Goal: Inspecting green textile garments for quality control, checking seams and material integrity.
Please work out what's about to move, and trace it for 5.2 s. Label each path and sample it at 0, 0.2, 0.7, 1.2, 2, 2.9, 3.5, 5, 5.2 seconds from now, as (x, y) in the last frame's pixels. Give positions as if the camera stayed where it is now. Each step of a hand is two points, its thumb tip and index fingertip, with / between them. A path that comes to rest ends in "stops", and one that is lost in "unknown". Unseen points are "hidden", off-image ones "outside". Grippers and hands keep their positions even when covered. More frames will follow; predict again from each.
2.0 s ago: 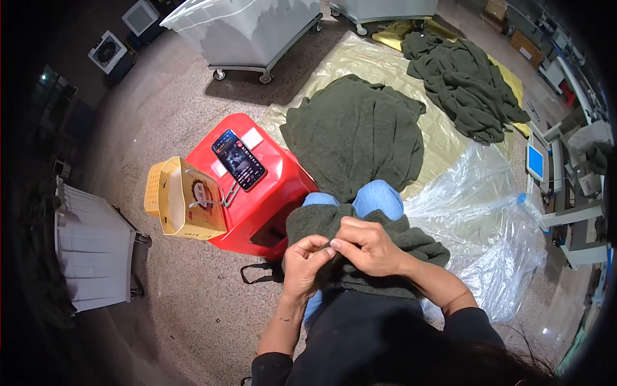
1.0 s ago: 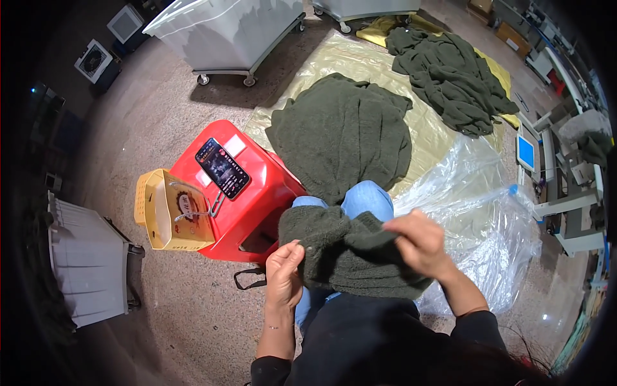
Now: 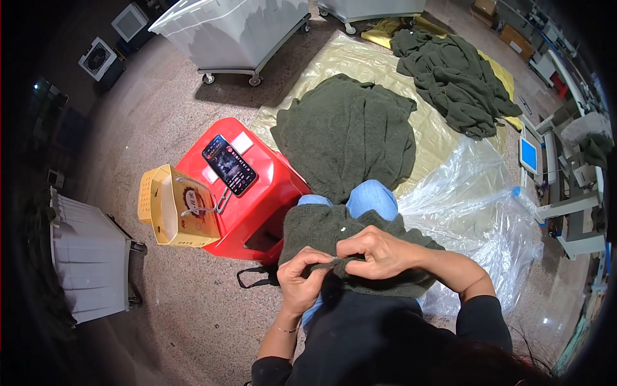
dark green knit garment: (352, 243) (353, 239) (363, 250) (496, 44) hidden hidden hidden hidden hidden
dark green knit garment: (345, 134) (345, 134) (345, 134) (345, 134) (345, 134) (358, 136) (332, 266) (349, 227) (347, 226)
left hand: (328, 264)/(328, 261) (327, 262)/(325, 260) (337, 308)/(342, 299) (310, 257)/(311, 250) (333, 224)/(334, 221) (333, 170)/(331, 160) (223, 382)/(201, 366) (337, 253)/(335, 246) (327, 249)/(328, 238)
right hand: (352, 265)/(348, 257) (340, 262)/(347, 258) (361, 310)/(329, 295) unknown

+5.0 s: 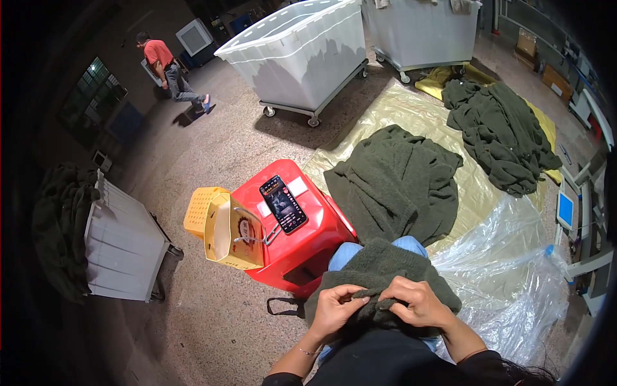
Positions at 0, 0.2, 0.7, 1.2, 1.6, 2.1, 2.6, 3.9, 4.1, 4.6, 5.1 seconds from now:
dark green knit garment: (383, 277) (381, 276) (382, 277) (383, 281) (389, 284) (386, 282) (379, 281) (385, 279) (387, 284) (381, 292) (385, 292)
left hand: (366, 298)/(366, 292) (358, 293)/(361, 284) (367, 298)/(367, 291) (358, 283)/(359, 275) (353, 289)/(354, 280) (359, 295)/(359, 286) (362, 300)/(364, 295) (361, 301)/(360, 296) (361, 300)/(360, 297) (346, 294)/(345, 289) (352, 296)/(352, 289)
right hand: (393, 307)/(384, 299) (387, 309)/(378, 302) (388, 309)/(378, 301) (371, 320)/(364, 312) (376, 316)/(371, 306) (372, 301)/(369, 292) (377, 306)/(379, 299) (376, 309)/(380, 302) (372, 304)/(378, 300) (401, 269)/(400, 260) (362, 285)/(365, 284)

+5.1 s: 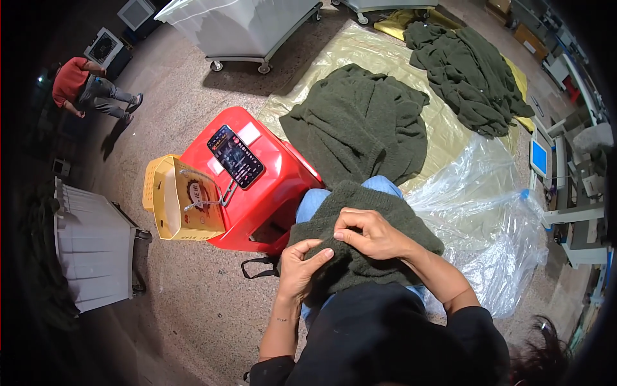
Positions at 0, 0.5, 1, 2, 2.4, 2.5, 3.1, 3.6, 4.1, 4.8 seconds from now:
dark green knit garment: (362, 239) (361, 239) (359, 237) (364, 239) (364, 233) (363, 230) (351, 233) (351, 229) (362, 227) (356, 241)
left hand: (328, 249)/(326, 242) (329, 248)/(328, 244) (335, 247)/(333, 241) (296, 244)/(302, 235) (322, 240)/(327, 237) (326, 242)/(330, 239) (337, 255)/(337, 248) (332, 254)/(334, 248) (331, 251)/(332, 248) (307, 248)/(311, 245)
right hand: (337, 237)/(340, 234) (338, 234)/(346, 236) (334, 234)/(339, 235) (408, 217)/(399, 207) (370, 253)/(364, 247) (353, 257)/(350, 251) (357, 252)/(342, 243) (352, 257)/(358, 254) (352, 256)/(348, 247) (349, 235)/(344, 210)

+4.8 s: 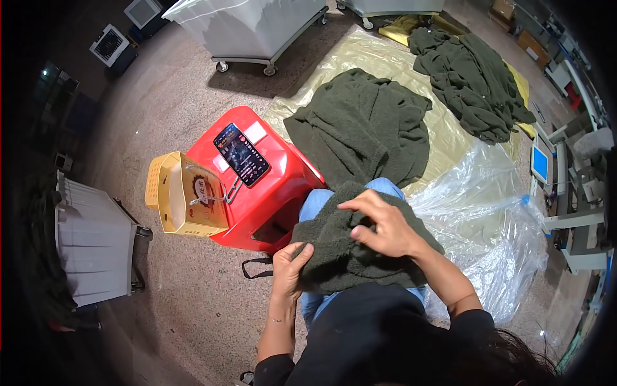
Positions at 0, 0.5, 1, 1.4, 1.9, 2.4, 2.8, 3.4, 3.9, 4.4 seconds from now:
dark green knit garment: (359, 241) (360, 238) (362, 235) (364, 232) (360, 240) (364, 236) (365, 230) stops
left hand: (310, 247)/(314, 244) (322, 248)/(322, 241) (322, 244)/(319, 239) (320, 242)/(317, 236) (300, 246)/(303, 237) (311, 242)/(318, 237) (321, 247)/(324, 242) (324, 247)/(323, 242) (328, 256)/(325, 253) (327, 256)/(323, 252)
right hand: (352, 235)/(347, 210) (335, 235)/(339, 234) (330, 243)/(334, 241) (331, 244)/(335, 242) (372, 245)/(372, 231) (392, 247)/(377, 239) (345, 259)/(339, 251) (349, 254)/(340, 246) (348, 263)/(351, 257) (350, 261)/(345, 251)

